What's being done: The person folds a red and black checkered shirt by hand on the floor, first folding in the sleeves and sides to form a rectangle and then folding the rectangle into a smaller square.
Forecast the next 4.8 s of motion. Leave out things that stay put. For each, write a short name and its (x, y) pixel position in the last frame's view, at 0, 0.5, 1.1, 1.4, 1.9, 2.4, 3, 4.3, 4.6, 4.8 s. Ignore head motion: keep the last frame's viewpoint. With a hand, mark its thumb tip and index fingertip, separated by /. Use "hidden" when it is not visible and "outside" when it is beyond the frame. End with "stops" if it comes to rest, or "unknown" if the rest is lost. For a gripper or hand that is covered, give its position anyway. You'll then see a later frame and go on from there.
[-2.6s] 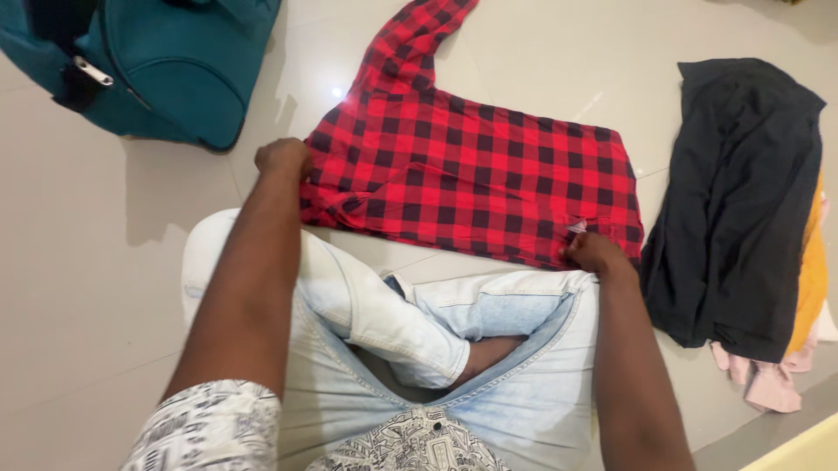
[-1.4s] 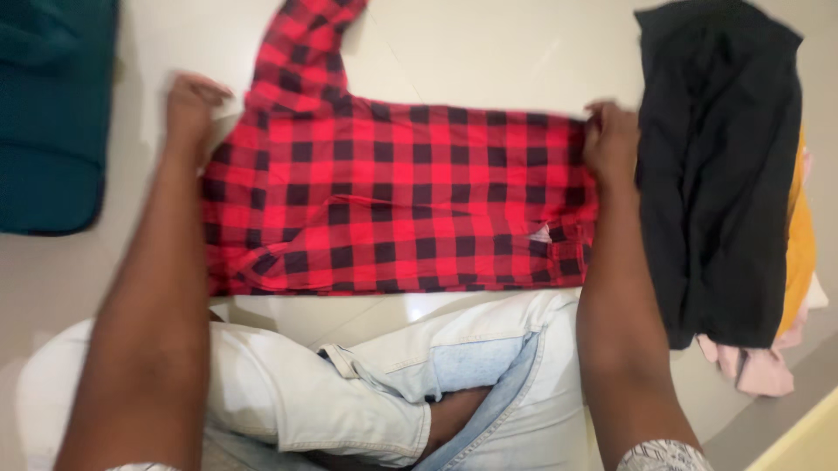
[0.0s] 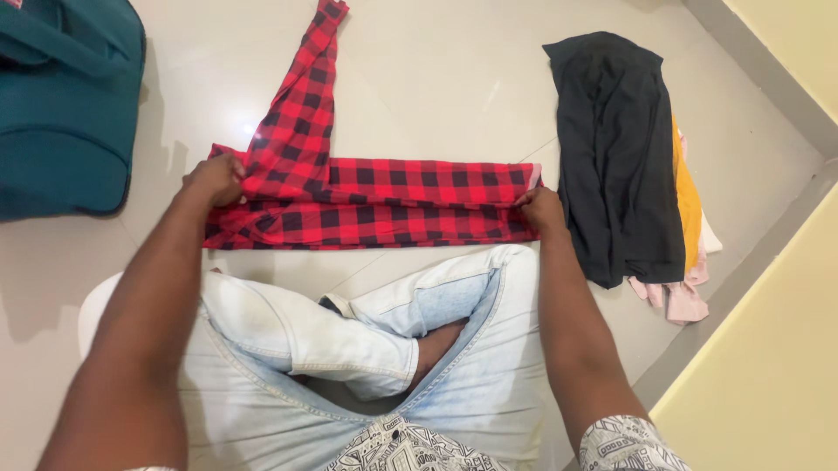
red and black checkered shirt: (373, 199) (364, 202) (367, 208) (374, 207) (365, 208) (362, 209) (370, 206) (344, 205) (349, 210) (350, 215)
left hand: (243, 196)/(237, 177) (232, 212)/(230, 191) (213, 178)/(221, 181) (247, 199)/(235, 200) (266, 194)/(241, 200) (255, 199)/(244, 196) (250, 212)/(231, 208) (303, 240)/(339, 210) (302, 243)/(341, 217) (303, 251)/(342, 224)
right hand: (526, 210)/(518, 205) (522, 205)/(514, 200) (519, 197)/(517, 204) (520, 202)/(519, 195) (539, 191)/(543, 188) (528, 182)/(552, 166) (525, 184)/(542, 169) (344, 182)/(315, 165) (332, 165)/(311, 156) (317, 133)/(303, 129)

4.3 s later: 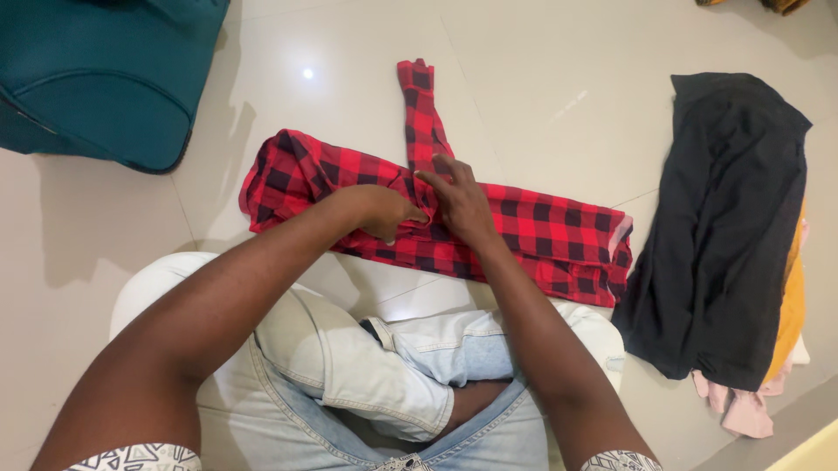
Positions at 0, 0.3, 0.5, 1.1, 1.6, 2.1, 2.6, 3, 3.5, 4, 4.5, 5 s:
red and black checkered shirt: (436, 220) (437, 223) (437, 228) (456, 236) (455, 229) stops
left hand: (385, 245)/(427, 222) (383, 248)/(426, 228) (382, 256)/(426, 236) (372, 187)/(368, 184) (367, 180)/(359, 176) (371, 189)/(357, 180) (373, 183)/(359, 176) (376, 181)/(362, 174) (375, 183)/(359, 179) stops
right hand: (443, 196)/(420, 172) (432, 171)/(413, 155) (424, 132)/(411, 124) (595, 238)/(592, 229) (561, 250)/(565, 236) (583, 212)/(588, 213) (567, 220)/(577, 220) (574, 219)/(588, 210) (589, 242)/(596, 229) (584, 237)/(590, 237) (572, 210)/(582, 216) (569, 210)/(578, 221)

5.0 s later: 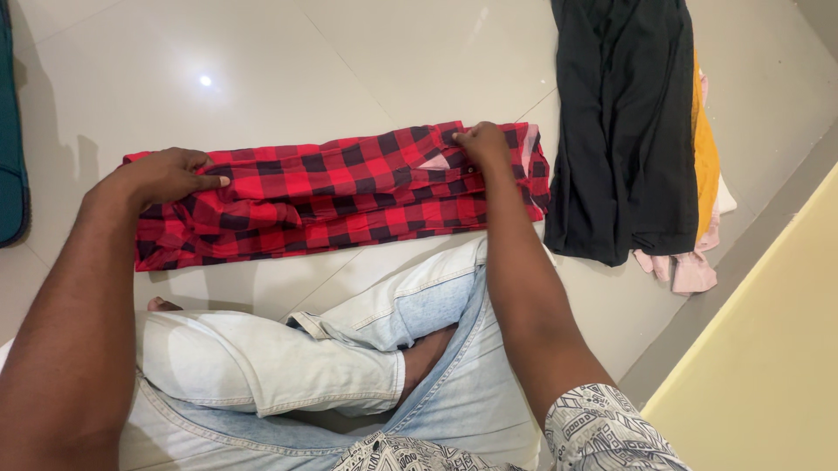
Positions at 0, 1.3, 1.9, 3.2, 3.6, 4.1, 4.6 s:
left hand: (225, 184)/(205, 182) (216, 219)/(207, 206) (217, 227)/(216, 204) (269, 161)/(264, 158) (269, 176)/(260, 163) (271, 175)/(254, 178) (270, 176)/(247, 180)
right hand: (457, 138)/(470, 146) (445, 129)/(456, 127) (506, 176)/(484, 177) (496, 140)/(498, 128) (507, 166)/(517, 158) (498, 157)/(508, 157) (511, 165)/(513, 164)

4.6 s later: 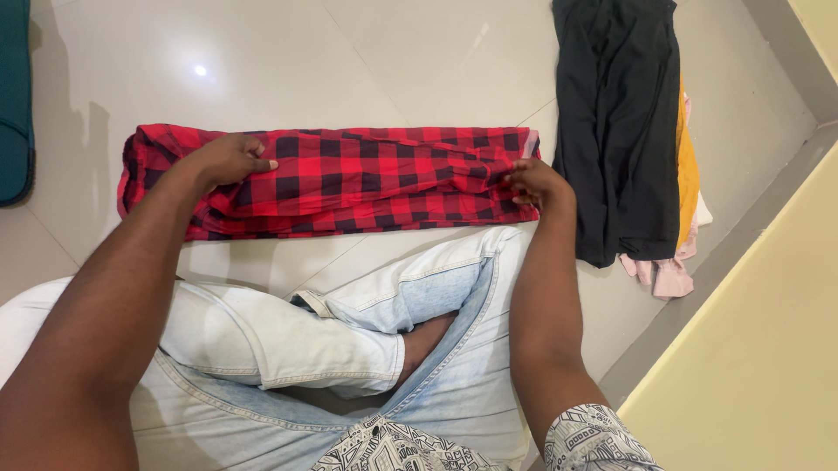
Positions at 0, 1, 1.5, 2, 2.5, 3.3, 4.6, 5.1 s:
red and black checkered shirt: (333, 181) (353, 182) (356, 182) (346, 177) (345, 179) (333, 171) (333, 165) (349, 179)
left hand: (276, 166)/(252, 169) (201, 130)/(211, 130) (196, 162)/(177, 183) (206, 135)/(198, 127) (182, 131)/(145, 109) (243, 136)/(239, 128) (252, 139)/(251, 130) (221, 123)/(232, 113)
right hand: (507, 171)/(508, 170) (499, 180)/(482, 156) (476, 193)/(464, 173) (479, 181)/(469, 159) (483, 183)/(476, 165) (467, 214)/(472, 160) (481, 206)/(476, 187) (525, 162)/(529, 150)

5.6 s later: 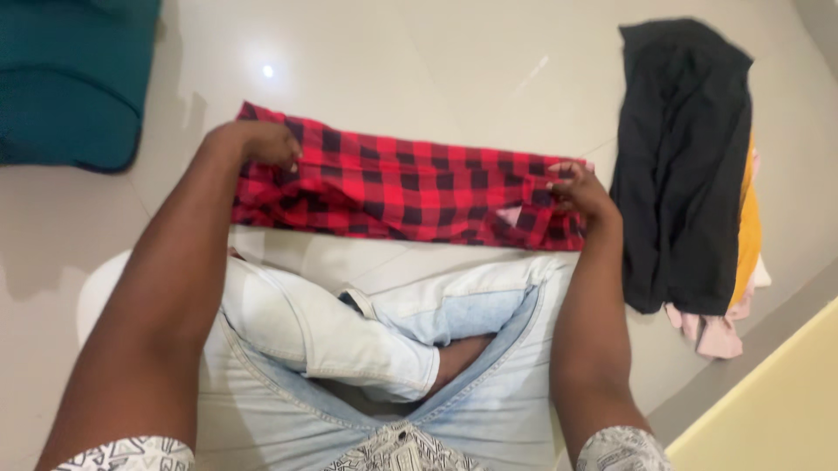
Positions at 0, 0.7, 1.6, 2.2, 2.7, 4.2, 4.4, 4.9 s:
left hand: (295, 173)/(292, 168) (315, 197)/(322, 170) (312, 173)/(308, 163) (309, 142)/(305, 126) (313, 160)/(309, 133) (253, 103)/(223, 111) (256, 105)/(241, 124) (258, 111)/(237, 110)
right hand: (551, 180)/(555, 169) (544, 192)/(540, 174) (543, 180)/(549, 182) (547, 179)/(551, 186) (557, 164)/(553, 162) (588, 156)/(602, 160) (579, 150)/(601, 148) (572, 157)/(599, 144)

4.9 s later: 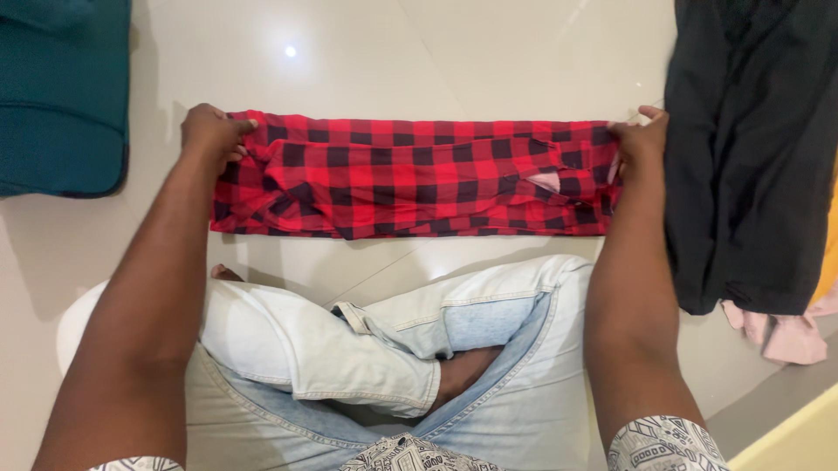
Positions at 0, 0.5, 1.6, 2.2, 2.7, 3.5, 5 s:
left hand: (251, 124)/(230, 126) (241, 113)/(225, 118) (265, 160)/(275, 146) (247, 132)/(256, 128) (256, 118)/(241, 122) (321, 170)/(277, 142) (331, 179)/(290, 126)
right hand: (608, 133)/(642, 114) (619, 125)/(647, 110) (522, 153)/(525, 138) (530, 148)/(528, 142) (529, 145)/(530, 140) (575, 149)/(586, 149) (565, 156)/(583, 144)

